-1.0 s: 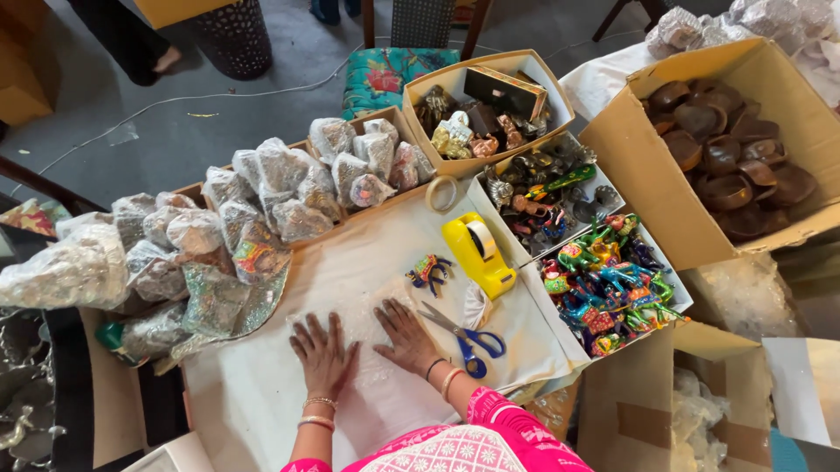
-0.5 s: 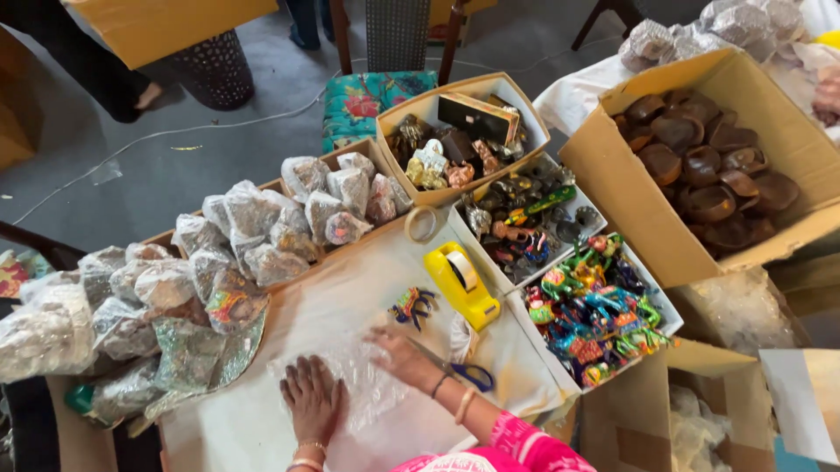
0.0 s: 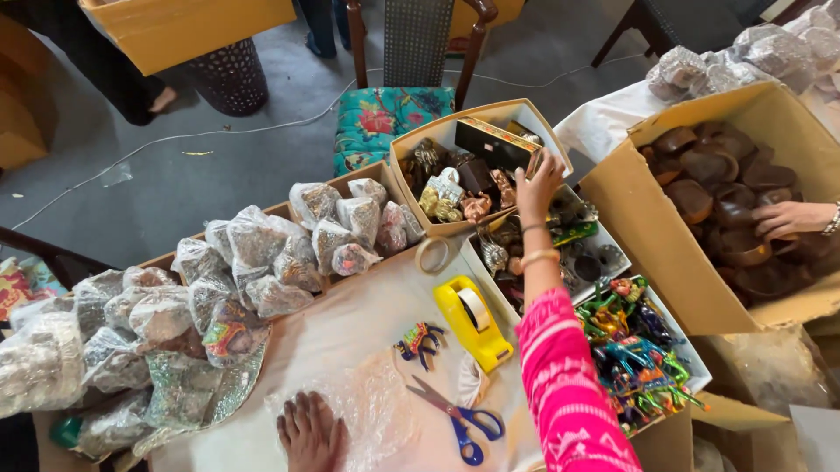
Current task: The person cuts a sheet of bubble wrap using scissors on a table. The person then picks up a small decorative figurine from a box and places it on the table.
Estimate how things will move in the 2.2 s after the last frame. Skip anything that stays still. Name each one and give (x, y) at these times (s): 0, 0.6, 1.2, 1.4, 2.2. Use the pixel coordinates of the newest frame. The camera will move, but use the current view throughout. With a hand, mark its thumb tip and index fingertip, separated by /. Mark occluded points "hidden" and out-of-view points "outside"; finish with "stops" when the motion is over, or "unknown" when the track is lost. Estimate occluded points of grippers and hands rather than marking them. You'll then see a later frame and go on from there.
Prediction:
black and gold decorative box: (499, 147) (543, 137) (558, 242) (550, 243) (542, 242)
right hand: (519, 169)/(544, 148) (541, 182)/(572, 169) (556, 284)/(578, 272) (533, 284)/(556, 268) (535, 178)/(539, 171)

